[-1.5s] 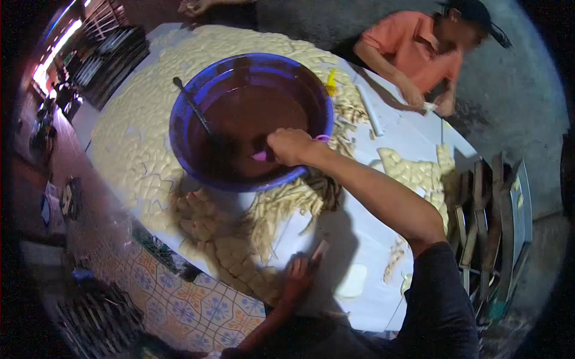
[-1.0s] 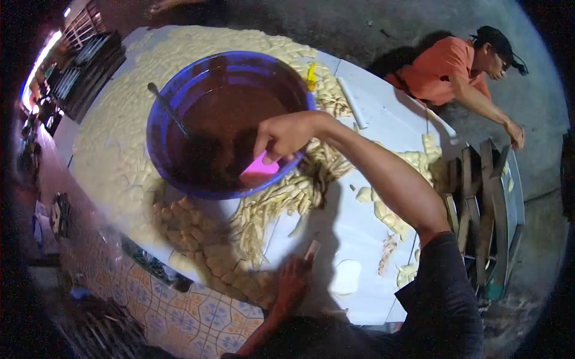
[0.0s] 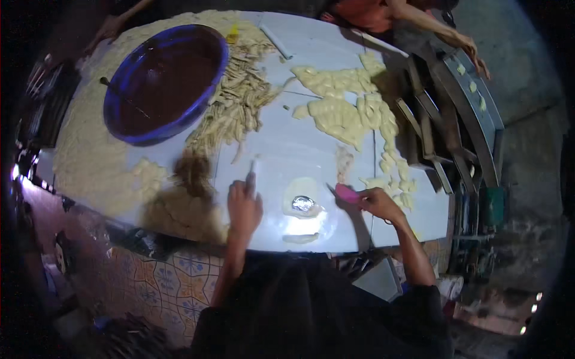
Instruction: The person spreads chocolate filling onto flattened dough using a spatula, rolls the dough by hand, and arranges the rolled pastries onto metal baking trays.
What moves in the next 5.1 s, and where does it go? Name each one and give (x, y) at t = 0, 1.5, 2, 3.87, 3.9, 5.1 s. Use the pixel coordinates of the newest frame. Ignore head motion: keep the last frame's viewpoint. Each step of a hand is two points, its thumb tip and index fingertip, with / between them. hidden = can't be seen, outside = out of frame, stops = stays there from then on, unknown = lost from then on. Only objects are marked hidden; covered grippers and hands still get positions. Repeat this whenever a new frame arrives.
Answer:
rolled dough pastry: (301, 238) (301, 238) (301, 238) (298, 242) (298, 241) (491, 163)
pale dough piece: (303, 198) (305, 199) (304, 196) (297, 233) (298, 236) (494, 165)
left hand: (257, 194)/(251, 170) (290, 193)/(292, 190) (290, 204)/(292, 202) (285, 241)/(289, 220) (285, 240)/(288, 219) (293, 203)/(291, 188)
right hand: (357, 200)/(355, 197) (302, 199)/(302, 194) (308, 209)/(305, 205) (298, 247)/(293, 224) (294, 247)/(288, 224) (421, 206)/(419, 203)

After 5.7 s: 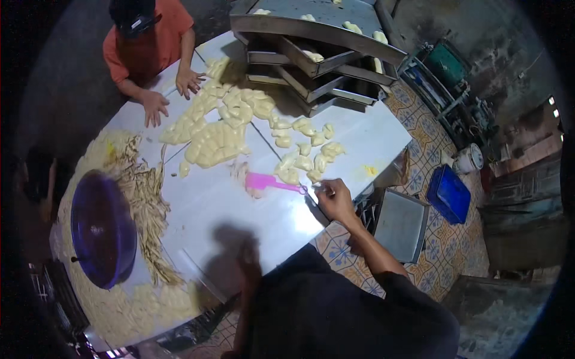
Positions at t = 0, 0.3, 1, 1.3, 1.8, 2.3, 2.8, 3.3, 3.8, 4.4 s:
pink spatula: (272, 184) (272, 184) (272, 184) (272, 184) (272, 184) (272, 184) (272, 184) (257, 190) (114, 227) (135, 238)
white rolling pin: (201, 274) (201, 274) (201, 274) (201, 274) (203, 281) (242, 263) (216, 216) (184, 253) (195, 271) (195, 271)
pale dough piece: (319, 188) (313, 195) (234, 248) (232, 246) stops
left hand: (248, 246)/(248, 237) (256, 248)/(255, 240) (239, 248)/(227, 243) (254, 250)/(236, 233) (215, 278)/(196, 271) (245, 266)/(242, 252) (194, 193)/(176, 184) (200, 252)/(184, 242) (227, 258)/(205, 248) (215, 259)/(198, 249)
right hand: (316, 190)/(320, 182) (307, 193)/(311, 189) (236, 242)/(232, 237) (257, 250)/(239, 237) (252, 245)/(239, 232) (270, 252)/(259, 241) (220, 195)/(217, 186) (256, 190)/(255, 181) (121, 242)/(121, 235) (135, 231)/(141, 234)

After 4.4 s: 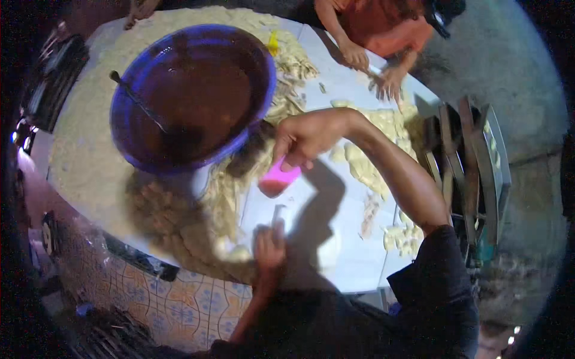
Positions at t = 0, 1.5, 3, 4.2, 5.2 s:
pink spatula: (282, 174) (377, 240) stops
pale dough piece: (325, 250) hidden (317, 243) (317, 238) (311, 220)
banana strip: hidden (240, 206) (315, 246) hidden hidden
left hand: (278, 238)/(278, 218) (283, 246)/(278, 238) (307, 248)/(309, 241) (313, 232)/(303, 209) (306, 222)/(312, 207)
right hand: (290, 168)/(286, 175) (240, 212)/(239, 196) (324, 251)/(322, 248) (316, 240)/(332, 221) (330, 226)/(327, 222)

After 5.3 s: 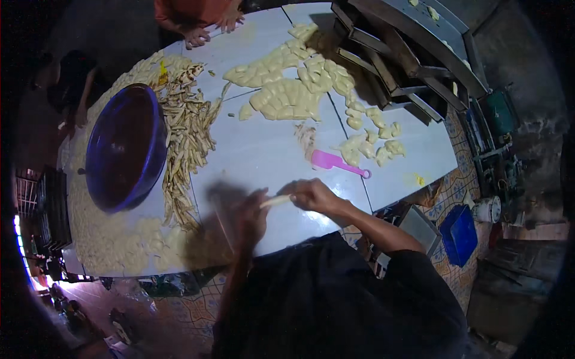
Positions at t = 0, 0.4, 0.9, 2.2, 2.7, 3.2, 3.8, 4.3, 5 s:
white rolling pin: (223, 225) (223, 225) (223, 225) (223, 225) (223, 225) (223, 225) (227, 237) (273, 207) (267, 161)
pale dough piece: (277, 200) hidden hidden (287, 225) stops
pale dough piece: hidden hidden hidden (306, 176) (290, 185) (273, 194) (272, 188) stops
left hand: (267, 203)/(266, 187) (300, 236)/(297, 219) (297, 221)/(291, 215) (254, 225)/(250, 218) (275, 188)/(284, 179) (262, 192)/(250, 183) (237, 232)/(216, 223) (267, 216)/(267, 205) (250, 143)/(233, 126)
right hand: (294, 196)/(289, 194) (311, 233)/(301, 216) (394, 177)/(405, 167) (297, 180)/(296, 175) (297, 186)/(292, 170) (288, 190)/(283, 177) (291, 202)/(283, 185) (298, 203)/(292, 189) (286, 135)/(285, 128)

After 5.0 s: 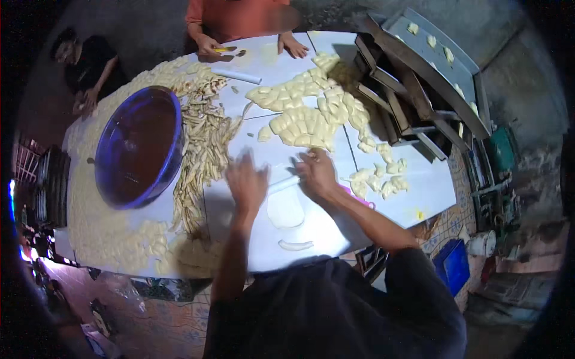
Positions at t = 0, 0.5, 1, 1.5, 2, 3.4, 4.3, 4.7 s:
pink spatula: (353, 196) (334, 191) (223, 144) (154, 157) (231, 182) (346, 208) stops
white rolling pin: (280, 185) (230, 224) (225, 228) stops
banana strip: hidden hidden hidden hidden hidden hidden (227, 148) (274, 198)
left hand: (264, 164)/(249, 145) (241, 229)/(231, 218) (249, 230)/(237, 214) (264, 238)/(248, 215) (249, 231)/(233, 213) (233, 230)/(219, 217) (241, 234)/(228, 213) (262, 212)/(256, 198)
right hand: (300, 162)/(299, 154) (337, 193)/(344, 180) (237, 142)/(237, 142) (160, 166)/(161, 165) (250, 172)/(238, 178) (383, 200)/(384, 193) (223, 148)/(226, 147) (288, 197)/(278, 191)

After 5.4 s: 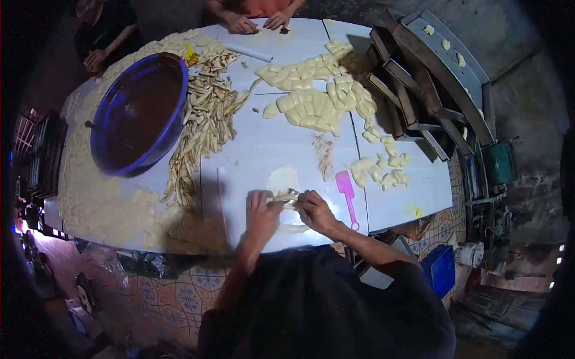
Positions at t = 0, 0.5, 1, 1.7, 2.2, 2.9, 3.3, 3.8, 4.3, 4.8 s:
pink spatula: (348, 196) (348, 196) (348, 196) (348, 196) (348, 196) (348, 196) (348, 196) (345, 191) (349, 151) (346, 144)
pale dough piece: (293, 228) (293, 228) (293, 228) (295, 231) (279, 228) (487, 89) (476, 94) stops
pale dough piece: (285, 188) (284, 186) (275, 170) (294, 226) (280, 223) (492, 91) (479, 94) stops
left hand: (278, 206)/(280, 202) (275, 200)/(279, 185) (271, 163)/(250, 147) (282, 232)/(286, 215) (278, 227)/(281, 214) (294, 206)/(290, 195) (289, 211)/(287, 200) (298, 208)/(298, 193) (280, 211)/(279, 198) (285, 200)/(284, 187)
right hand: (299, 206)/(294, 203) (295, 202)/(290, 193) (274, 163)/(285, 142) (313, 233)/(301, 215) (287, 233)/(284, 212) (485, 87)/(486, 87) (440, 161)/(438, 152) (345, 202)/(349, 193) (348, 154)/(350, 152) (347, 146)/(348, 148)

